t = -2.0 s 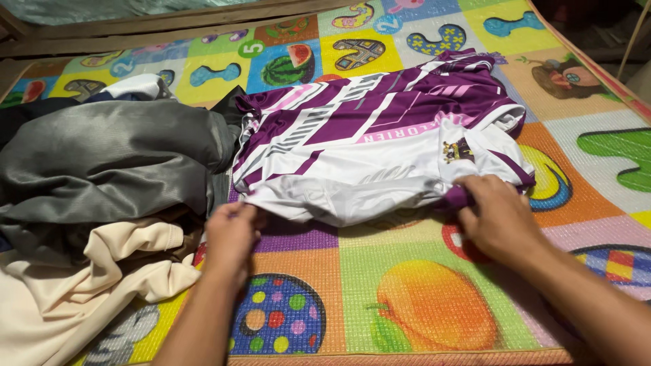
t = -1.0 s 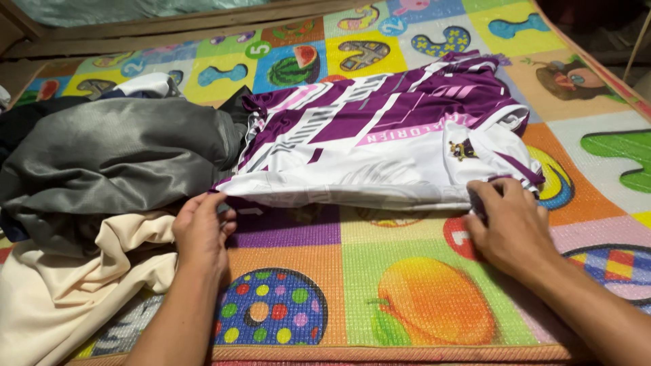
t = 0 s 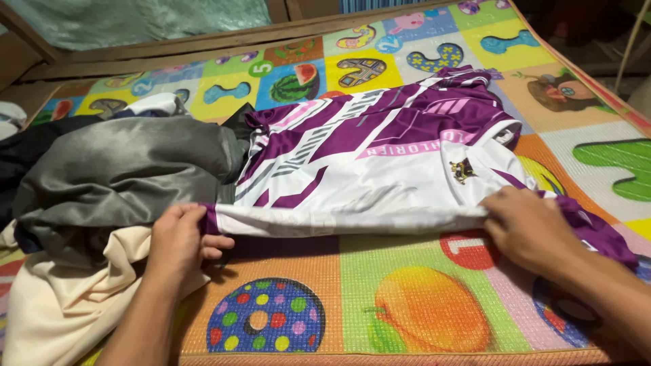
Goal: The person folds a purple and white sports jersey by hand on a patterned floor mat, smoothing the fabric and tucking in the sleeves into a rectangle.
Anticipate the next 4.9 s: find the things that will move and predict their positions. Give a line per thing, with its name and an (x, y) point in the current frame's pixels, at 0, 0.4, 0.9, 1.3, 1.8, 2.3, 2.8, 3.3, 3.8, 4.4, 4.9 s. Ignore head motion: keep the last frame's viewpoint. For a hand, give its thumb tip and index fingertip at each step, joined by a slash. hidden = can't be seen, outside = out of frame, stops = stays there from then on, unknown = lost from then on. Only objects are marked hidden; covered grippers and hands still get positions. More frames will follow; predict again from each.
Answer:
purple and white sports jersey: (378, 158) (376, 175) (380, 181) (375, 177) (379, 177) (380, 183) (373, 187) (382, 187) (390, 185) (391, 185) (398, 185)
left hand: (197, 206)/(206, 207) (228, 261)/(223, 263) (248, 210)/(237, 195) (219, 192)/(212, 185) (237, 211)/(225, 215) (242, 222)/(250, 231) (233, 222)/(214, 207) (282, 229)/(253, 213) stops
right hand: (487, 230)/(477, 209) (518, 205)/(508, 199) (441, 222)/(442, 201) (440, 237)/(445, 203) (445, 235)/(450, 201) (441, 240)/(448, 205) (464, 199)/(471, 181) (520, 175)/(524, 181) (584, 132)/(569, 150) (564, 160)/(567, 165) (583, 171)/(605, 149)

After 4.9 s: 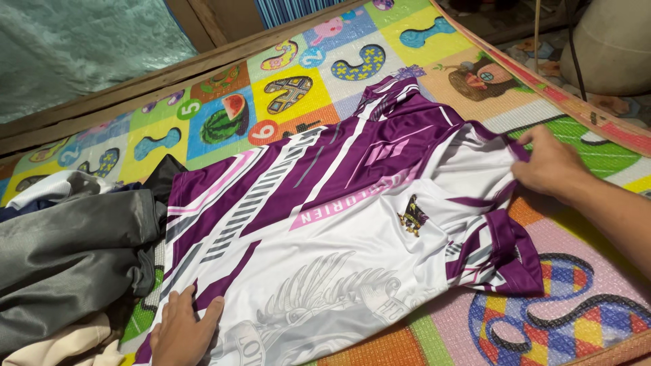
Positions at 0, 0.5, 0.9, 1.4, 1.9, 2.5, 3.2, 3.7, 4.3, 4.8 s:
purple and white sports jersey: (331, 224) (330, 231) (312, 249) (295, 255) (311, 245) (312, 245) (313, 245) (323, 238) (328, 236) (325, 242)
left hand: (221, 301)/(187, 286) (327, 269)/(323, 253) (430, 314)/(418, 305) (410, 284)/(404, 269) (383, 275)/(394, 277) (399, 275)/(406, 279) (369, 254)/(369, 241) (272, 274)/(257, 259) (250, 302)/(223, 281) (431, 246)/(413, 246)
right hand: (507, 171)/(524, 144) (463, 237)/(470, 220) (454, 229)/(456, 212) (393, 221)/(388, 192) (434, 230)/(440, 226) (487, 201)/(507, 208) (477, 169)/(478, 177) (431, 183)/(436, 157) (448, 175)/(455, 151) (476, 192)/(485, 188)

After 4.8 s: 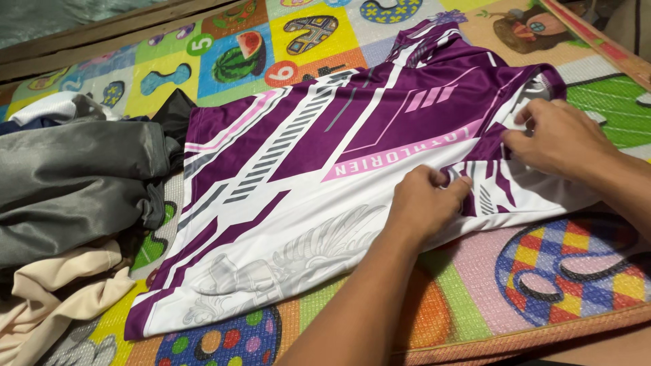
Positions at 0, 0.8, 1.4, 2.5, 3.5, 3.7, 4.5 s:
purple and white sports jersey: (351, 181) (349, 181) (342, 183) (343, 189) (358, 157) (359, 154) (364, 158)
left hand: (468, 185)/(446, 186) (432, 211)/(417, 186) (285, 295)/(279, 275) (198, 320)/(187, 315) (200, 238)/(180, 223) (196, 235)/(187, 224) (189, 223)/(186, 219)
right hand: (515, 141)/(525, 139) (505, 145)/(512, 110) (482, 248)/(450, 219) (503, 216)/(484, 211) (543, 136)/(571, 125) (548, 137)/(561, 124) (569, 121)/(565, 121)

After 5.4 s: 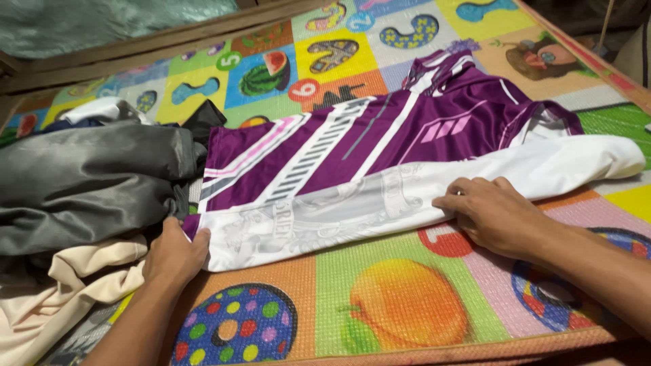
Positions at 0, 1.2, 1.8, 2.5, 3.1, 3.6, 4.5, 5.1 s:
purple and white sports jersey: (371, 165) (371, 188) (378, 186) (381, 183) (378, 180) (401, 167) (424, 163) (390, 178)
left hand: (203, 231)/(177, 230) (203, 244)/(187, 223) (230, 244)/(214, 228) (230, 243)/(213, 223) (230, 235)/(211, 216) (369, 142)/(363, 128) (468, 94)/(448, 78) (434, 162)/(425, 154)
right hand: (456, 226)/(433, 204) (429, 222)/(423, 209) (494, 194)/(492, 166) (488, 172)/(497, 168) (496, 183)/(501, 169) (511, 142)/(518, 124) (540, 113)/(540, 116) (517, 132)/(534, 109)

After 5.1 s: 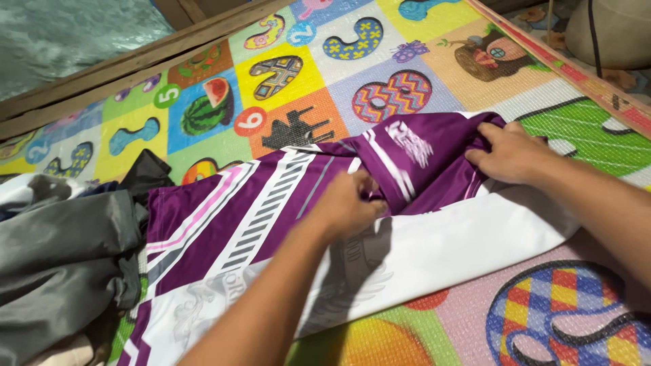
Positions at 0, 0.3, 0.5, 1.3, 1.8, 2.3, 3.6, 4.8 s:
purple and white sports jersey: (341, 224) (313, 234) (324, 237) (337, 246) (332, 246) (333, 229) (344, 214) (324, 253)
left hand: (381, 208)/(371, 197) (374, 197)/(364, 178) (374, 189)/(378, 179) (398, 190)/(388, 157) (344, 175)/(345, 177) (367, 142)/(360, 162) (301, 148)/(293, 133) (139, 269)/(133, 256)
right hand: (467, 152)/(482, 121) (422, 170)/(428, 148) (375, 217)/(372, 168) (444, 208)/(436, 178) (463, 184)/(449, 181) (460, 119)/(470, 154) (472, 103)/(476, 83) (453, 161)/(457, 144)

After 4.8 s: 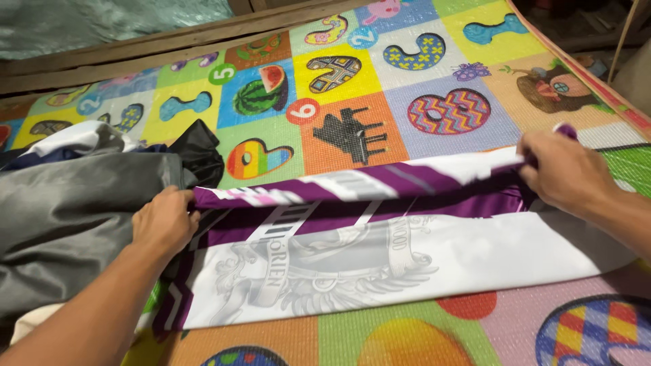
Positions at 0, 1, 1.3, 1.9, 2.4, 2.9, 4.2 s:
purple and white sports jersey: (381, 232) (396, 256) (393, 253) (399, 246) (397, 248) (395, 255) (401, 253)
left hand: (199, 216)/(195, 203) (211, 292)/(204, 258) (208, 292)/(195, 266) (220, 291)/(213, 268) (216, 291)/(211, 269) (207, 293)/(206, 269) (352, 256)/(321, 223)
right hand: (522, 167)/(529, 151) (483, 248)/(478, 219) (452, 273)/(457, 233) (575, 173)/(601, 174) (601, 190)/(605, 183) (539, 203)/(540, 175) (468, 241)/(466, 215)

